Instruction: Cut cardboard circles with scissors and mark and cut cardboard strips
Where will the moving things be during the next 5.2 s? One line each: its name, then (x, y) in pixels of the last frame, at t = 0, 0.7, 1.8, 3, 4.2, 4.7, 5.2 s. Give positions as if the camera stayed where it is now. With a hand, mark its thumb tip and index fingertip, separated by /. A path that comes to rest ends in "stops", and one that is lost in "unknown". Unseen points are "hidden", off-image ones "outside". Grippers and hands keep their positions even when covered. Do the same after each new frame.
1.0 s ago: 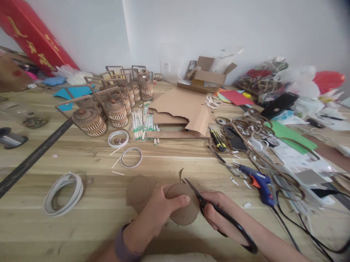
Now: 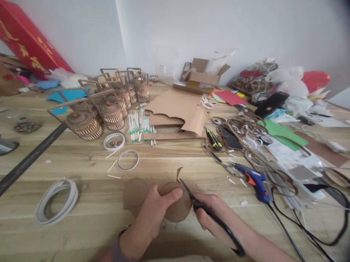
round cardboard disc: (176, 202) (175, 203) (177, 208) (177, 207) (177, 209) stops
left hand: (182, 189)/(170, 182) (181, 190)/(171, 184) (186, 199)/(178, 190) (182, 193)/(176, 189) (184, 194)/(180, 192) (185, 197)/(180, 197) (184, 198)/(179, 199)
right hand: (187, 207)/(198, 218) (194, 209)/(198, 220) (198, 212)/(206, 223) (198, 209)/(204, 224) (196, 212)/(199, 224) (202, 215)/(202, 221) (203, 219)/(197, 224)

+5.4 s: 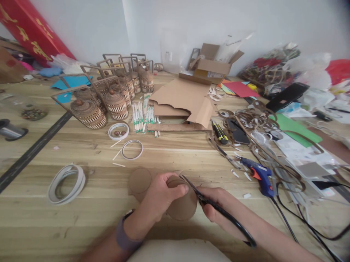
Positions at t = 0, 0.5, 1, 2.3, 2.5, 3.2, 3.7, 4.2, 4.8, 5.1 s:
black scissors: (204, 199) (203, 200) (200, 193) (199, 195) (199, 194) (200, 196) (200, 196) (202, 199) stops
round cardboard disc: (181, 199) (180, 200) (178, 186) (177, 188) (178, 190) (179, 193) (180, 195) (180, 198) (182, 201) (182, 201)
left hand: (188, 188)/(182, 189) (185, 190)/(180, 188) (187, 178)/(181, 170) (187, 180)/(180, 171) (188, 182)/(184, 176) (186, 180)/(179, 174) (189, 184)/(183, 175) (188, 186)/(183, 178) (190, 191)/(186, 182) (192, 191)/(188, 183)
right hand: (205, 208)/(203, 215) (193, 209)/(204, 213) (192, 196)/(198, 205) (201, 198)/(199, 208) (198, 196)/(200, 209) (193, 197)/(201, 210) (195, 200)/(203, 211) (197, 203)/(204, 213) (191, 206)/(202, 214) (200, 207)/(204, 215)

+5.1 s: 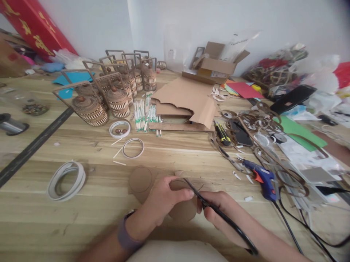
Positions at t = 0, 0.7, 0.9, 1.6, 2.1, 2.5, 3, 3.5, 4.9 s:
black scissors: (205, 203) (200, 197) (201, 197) (203, 200) (205, 202) (206, 202) (201, 196) (202, 196) (206, 202)
round cardboard disc: (183, 202) (179, 193) (180, 194) (181, 197) (182, 199) (182, 202) (179, 192) (179, 193) (181, 200)
left hand: (194, 193)/(190, 184) (190, 183)/(186, 176) (190, 183)/(186, 176) (190, 184)/(185, 177) (191, 189)/(186, 180) (192, 190)/(185, 181) (189, 182)/(185, 177) (190, 185)/(186, 177) (192, 189)/(188, 186)
right hand: (203, 210)/(205, 218) (198, 200)/(202, 211) (200, 202)/(201, 212) (199, 202)/(204, 214) (204, 209)/(204, 217) (204, 211)/(206, 217) (199, 202)/(200, 211) (199, 202)/(204, 212) (197, 206)/(206, 217)

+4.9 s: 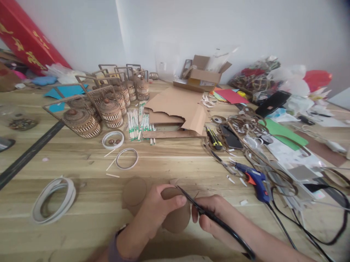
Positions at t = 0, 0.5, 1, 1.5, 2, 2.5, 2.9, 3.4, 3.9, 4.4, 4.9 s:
black scissors: (200, 210) (200, 210) (200, 210) (197, 207) (197, 207) (208, 184) (199, 178) (213, 185) (193, 191) (203, 191) (198, 189)
round cardboard disc: (176, 210) (176, 212) (177, 213) (175, 206) (175, 207) (176, 195) (177, 186) (119, 194) (100, 201) stops
angular cardboard piece with a drawn circle: (135, 193) (135, 193) (135, 193) (135, 193) (135, 193) (135, 193) (135, 193) (135, 193) (136, 193) (157, 190) (176, 207)
thin curved cardboard scraps: hidden hidden hidden hidden hidden hidden (183, 210) (183, 210) (184, 180) (210, 173) (210, 173)
left hand: (186, 197)/(183, 194) (189, 202)/(184, 194) (190, 205)/(184, 196) (185, 192)/(181, 188) (186, 194)/(181, 190) (176, 179)/(175, 178) (172, 178)/(164, 165) (123, 199)/(116, 179) (140, 201)/(135, 183) (154, 188)/(149, 185) (178, 197)/(175, 187)
right hand: (190, 215)/(201, 226) (189, 222)/(203, 226) (189, 221)/(204, 227) (189, 214)/(196, 221) (187, 214)/(197, 222) (199, 179)/(190, 180) (186, 182)/(185, 174) (199, 185)/(201, 177) (193, 190)/(189, 183) (191, 191)/(191, 179) (189, 196)/(185, 181)

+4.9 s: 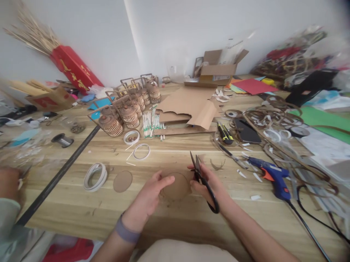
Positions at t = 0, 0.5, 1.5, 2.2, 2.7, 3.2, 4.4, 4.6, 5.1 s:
black scissors: (199, 176) (201, 174) (184, 176) (186, 177) (187, 178) (187, 179) (190, 180) stops
angular cardboard piece with a drawn circle: (175, 186) (170, 175) (168, 167) (169, 168) (170, 168) (170, 169) (171, 171) stops
left hand: (177, 178)/(177, 172) (170, 164)/(171, 159) (172, 160)/(173, 162) (173, 159)/(176, 165) (175, 160)/(174, 162) (175, 160)/(175, 163) stops
right hand: (190, 181)/(187, 169) (193, 173)/(190, 172) (179, 174)/(177, 184) (183, 173)/(182, 190) (185, 174)/(184, 192) (184, 176)/(183, 190) (187, 177)/(186, 193) (187, 177)/(187, 192) (186, 177)/(190, 193)

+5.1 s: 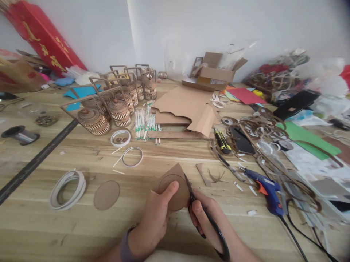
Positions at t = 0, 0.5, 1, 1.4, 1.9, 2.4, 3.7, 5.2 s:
left hand: (180, 179)/(178, 177) (180, 180)/(175, 173) (181, 180)/(176, 175) (180, 179)/(173, 170) (180, 180)/(172, 169) (182, 181)/(174, 169) (179, 179)/(171, 167) (183, 180)/(173, 169)
right hand: (191, 200)/(191, 214) (194, 204)/(190, 215) (192, 200)/(189, 217) (193, 207)/(190, 216) (192, 205)/(191, 219) (197, 209)/(197, 220) (193, 205)/(197, 218) (202, 207)/(193, 218)

